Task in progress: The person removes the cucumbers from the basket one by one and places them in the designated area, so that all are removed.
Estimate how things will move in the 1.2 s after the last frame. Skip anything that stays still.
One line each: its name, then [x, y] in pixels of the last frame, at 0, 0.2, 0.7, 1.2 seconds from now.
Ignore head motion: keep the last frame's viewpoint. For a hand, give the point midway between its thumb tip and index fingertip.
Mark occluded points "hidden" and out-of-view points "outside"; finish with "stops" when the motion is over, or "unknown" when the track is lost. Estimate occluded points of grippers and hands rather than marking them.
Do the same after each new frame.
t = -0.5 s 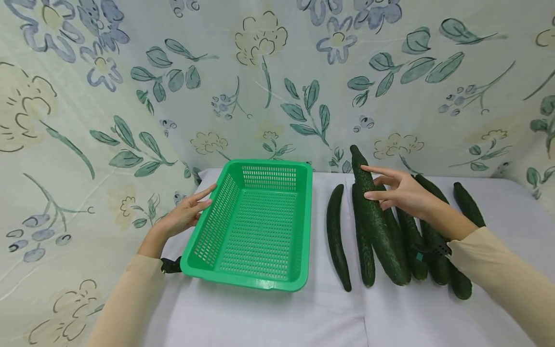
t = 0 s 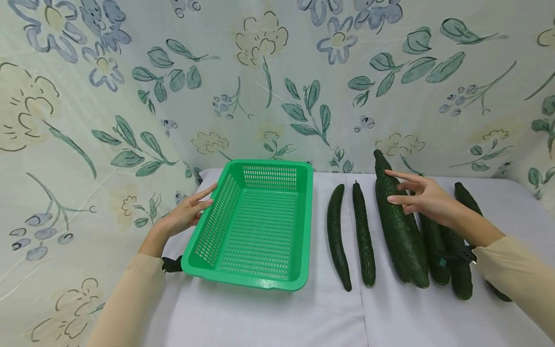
long dark green cucumber: [400, 221] [411, 222] [438, 226] [459, 228]
right hand: [394, 184] [407, 185] [435, 189] [455, 191]

